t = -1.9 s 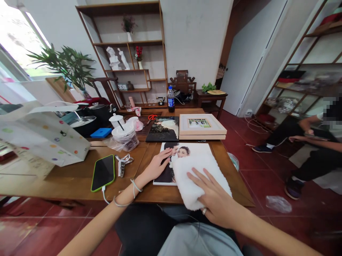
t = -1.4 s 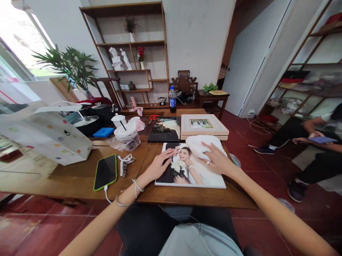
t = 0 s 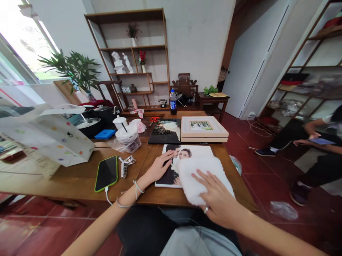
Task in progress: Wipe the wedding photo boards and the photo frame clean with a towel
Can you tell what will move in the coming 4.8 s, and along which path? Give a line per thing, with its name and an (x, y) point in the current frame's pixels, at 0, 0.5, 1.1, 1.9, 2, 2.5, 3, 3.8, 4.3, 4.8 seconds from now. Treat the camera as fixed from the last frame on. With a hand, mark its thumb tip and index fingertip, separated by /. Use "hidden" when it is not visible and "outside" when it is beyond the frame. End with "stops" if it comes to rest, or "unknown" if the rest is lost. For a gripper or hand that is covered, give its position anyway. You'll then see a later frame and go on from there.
white fluffy towel: (203, 178) (200, 151) (196, 181) (195, 175) (191, 184) (200, 150) (184, 180) (214, 166) (200, 165) (206, 154)
right hand: (203, 203)/(198, 200) (199, 164)/(196, 160) (196, 209)/(190, 202) (191, 200)/(186, 193) (188, 212)/(184, 204) (196, 163)/(190, 158) (174, 204)/(172, 195) (219, 183)/(207, 177) (206, 186)/(194, 181) (211, 171)/(199, 166)

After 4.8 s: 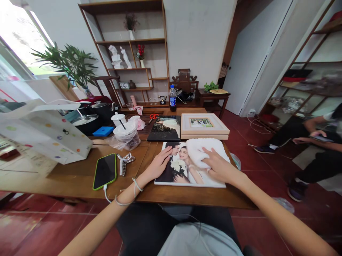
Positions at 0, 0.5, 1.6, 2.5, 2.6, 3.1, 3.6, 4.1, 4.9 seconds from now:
white fluffy towel: (207, 152) (199, 169) (200, 161) (194, 169) (197, 159) (175, 141) (196, 149) (198, 154) (189, 163)
right hand: (212, 169)/(200, 164) (208, 192)/(196, 188) (202, 181)/(197, 178) (192, 185)/(189, 180) (193, 169)/(192, 167) (167, 139)/(171, 142) (193, 146)/(192, 149) (191, 166)/(187, 161) (180, 186)/(176, 176)

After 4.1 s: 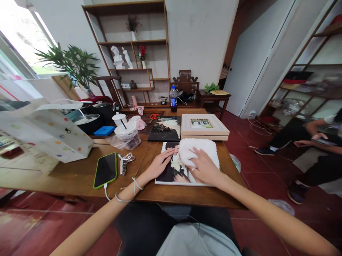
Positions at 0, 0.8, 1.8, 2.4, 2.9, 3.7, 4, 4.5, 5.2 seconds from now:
white fluffy towel: (198, 154) (189, 164) (207, 161) (205, 158) (203, 159) (204, 177) (201, 161) (205, 162) (207, 153)
right hand: (191, 167)/(186, 162) (180, 186)/(176, 176) (215, 176)/(213, 177) (209, 176)/(198, 173) (208, 177)/(199, 174) (213, 201)/(199, 195) (207, 180)/(198, 176) (209, 178)/(199, 174) (210, 169)/(202, 164)

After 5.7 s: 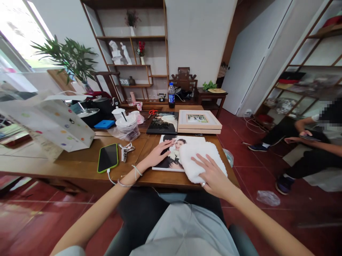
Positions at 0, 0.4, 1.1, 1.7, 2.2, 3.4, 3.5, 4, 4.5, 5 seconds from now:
white fluffy towel: (201, 161) (202, 142) (194, 166) (200, 142) (186, 155) (196, 146) (200, 143) (182, 158) (191, 158) (182, 137)
right hand: (205, 181)/(198, 178) (200, 153)/(198, 150) (197, 187)/(189, 184) (198, 155)/(191, 150) (189, 172)/(181, 167) (196, 157)/(193, 154) (199, 153)/(196, 150) (170, 175)/(170, 167) (189, 173)/(184, 169) (182, 142)/(176, 140)

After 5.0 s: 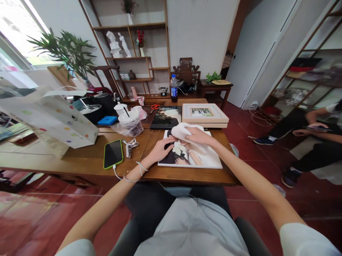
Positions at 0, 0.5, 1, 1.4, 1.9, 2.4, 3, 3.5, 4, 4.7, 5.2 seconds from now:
white fluffy towel: (187, 132) (197, 138) (201, 143) (193, 158) (203, 137) (194, 155) (199, 149) (196, 135) (190, 164) (190, 132) (185, 132)
left hand: (175, 145)/(179, 141) (174, 145)/(179, 140) (174, 145)/(179, 140) (174, 145)/(179, 140) (173, 145)/(179, 140) (174, 145)/(179, 140) (174, 145)/(179, 139) (174, 144)/(177, 136) (173, 143)/(175, 134) (175, 146)/(179, 140) (174, 146)/(178, 140)
right hand: (188, 138)/(181, 135) (202, 144)/(197, 141) (202, 160)/(192, 155) (205, 176)/(195, 175) (202, 150)/(197, 148) (203, 171)/(198, 171) (208, 166)/(198, 164) (196, 150)/(187, 145) (191, 185)/(182, 181) (190, 130)/(186, 131) (188, 132)/(185, 132)

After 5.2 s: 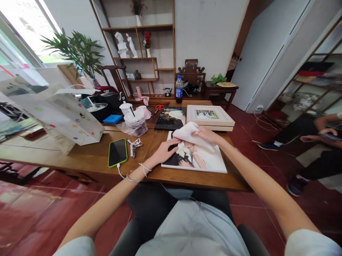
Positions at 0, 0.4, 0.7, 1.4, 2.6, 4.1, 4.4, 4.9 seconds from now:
white fluffy towel: (190, 134) (212, 139) (207, 166) (208, 139) (210, 151) (204, 142) (205, 137) (201, 164)
right hand: (194, 134)/(190, 134) (219, 149)/(214, 148) (215, 190)/(207, 189) (214, 154)/(206, 152) (213, 170)/(204, 166) (207, 157)/(200, 153) (205, 151)/(199, 146) (198, 188)/(196, 181)

